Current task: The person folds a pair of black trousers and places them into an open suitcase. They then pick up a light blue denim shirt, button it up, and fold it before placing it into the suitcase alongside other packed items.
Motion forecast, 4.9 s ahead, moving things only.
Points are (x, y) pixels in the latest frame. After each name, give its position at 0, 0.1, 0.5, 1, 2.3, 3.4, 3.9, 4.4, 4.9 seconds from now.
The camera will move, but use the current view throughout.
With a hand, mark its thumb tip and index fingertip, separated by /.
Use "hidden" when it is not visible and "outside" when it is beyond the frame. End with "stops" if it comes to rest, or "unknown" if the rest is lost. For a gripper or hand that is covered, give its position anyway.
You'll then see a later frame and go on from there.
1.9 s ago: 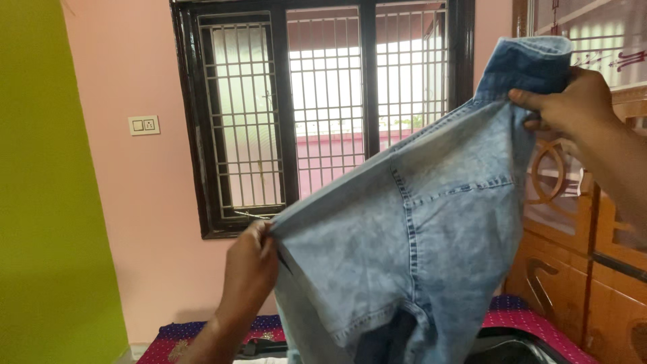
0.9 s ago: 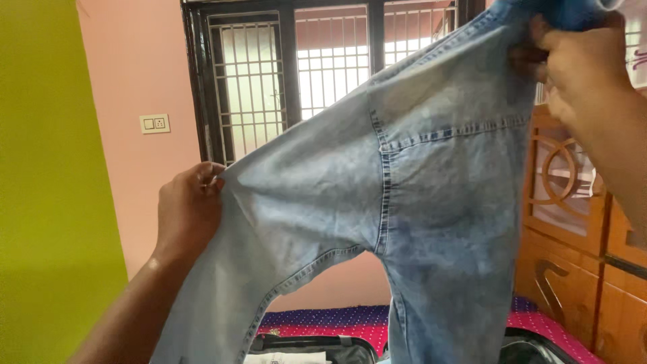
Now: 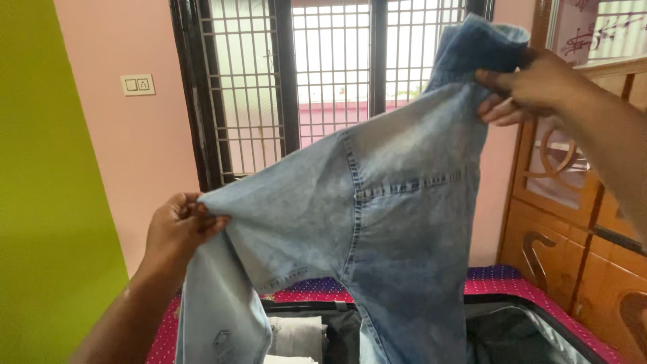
light blue denim shirt: (389, 238) (377, 228) (280, 200) (243, 182) outside outside outside outside outside
left hand: (210, 212)/(211, 202) (186, 194)/(190, 187) (7, 166)/(2, 165) (24, 205)/(23, 200) outside outside outside outside/(243, 356) outside/(226, 356)
right hand: (480, 83)/(489, 80) (463, 65)/(460, 69) (336, 29)/(330, 33) unknown

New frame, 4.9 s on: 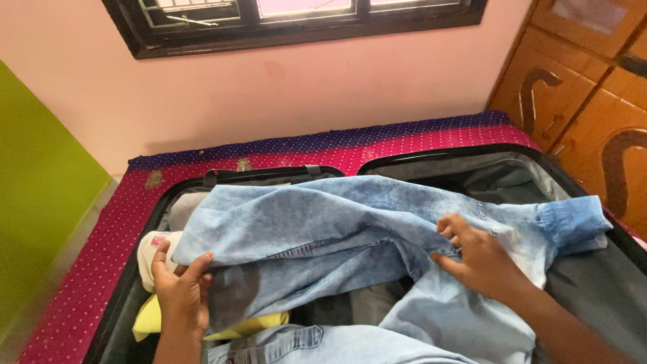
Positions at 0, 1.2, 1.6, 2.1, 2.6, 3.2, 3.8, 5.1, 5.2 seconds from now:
light blue denim shirt: (389, 248) (369, 238) (379, 234) (385, 231) (385, 231) (385, 233) (390, 237) (382, 245) (384, 245)
left hand: (209, 258)/(170, 240) (201, 259)/(181, 243) (214, 257)/(196, 218) (230, 270)/(208, 251) (201, 245)/(201, 242) (232, 299)/(222, 262) (216, 287)/(201, 269) (213, 281)/(213, 270) (205, 272)/(202, 260)
right hand: (430, 257)/(441, 230) (393, 275)/(392, 262) (281, 304)/(262, 270) (269, 226)/(274, 178) (259, 267)/(257, 215) (273, 217)/(274, 196) (270, 193)/(272, 179) (269, 270)/(253, 246) (279, 271)/(262, 241)

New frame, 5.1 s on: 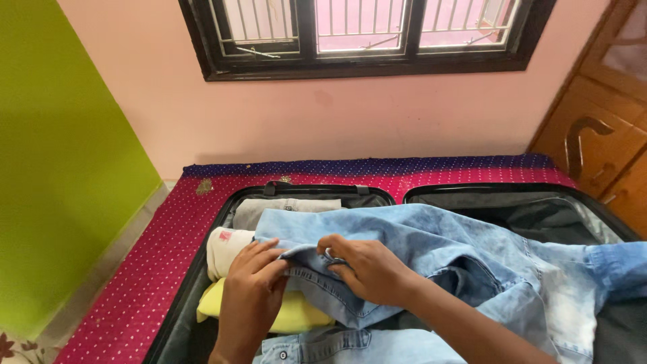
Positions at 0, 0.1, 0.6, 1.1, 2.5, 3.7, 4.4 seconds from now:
light blue denim shirt: (440, 258) (441, 258) (414, 261) (421, 263) (440, 214) (399, 280) (390, 283)
left hand: (285, 272)/(287, 262) (278, 264)/(278, 252) (226, 235)/(220, 225) (232, 248)/(224, 240) (279, 93)/(287, 85) (242, 259)/(213, 250) (203, 243)/(196, 250)
right hand: (333, 269)/(322, 246) (341, 272)/(331, 242) (472, 295)/(461, 238) (480, 317)/(473, 305) (533, 249)/(529, 227) (471, 325)/(458, 312) (468, 327)/(454, 314)

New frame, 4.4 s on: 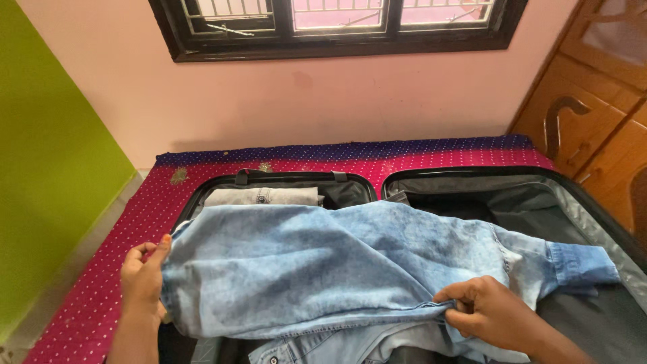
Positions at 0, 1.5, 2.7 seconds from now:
left hand: (166, 239)/(160, 247) (276, 249)/(266, 228) (293, 273)/(282, 238)
right hand: (448, 316)/(434, 302) (472, 286)/(459, 280) (595, 251)/(604, 245)

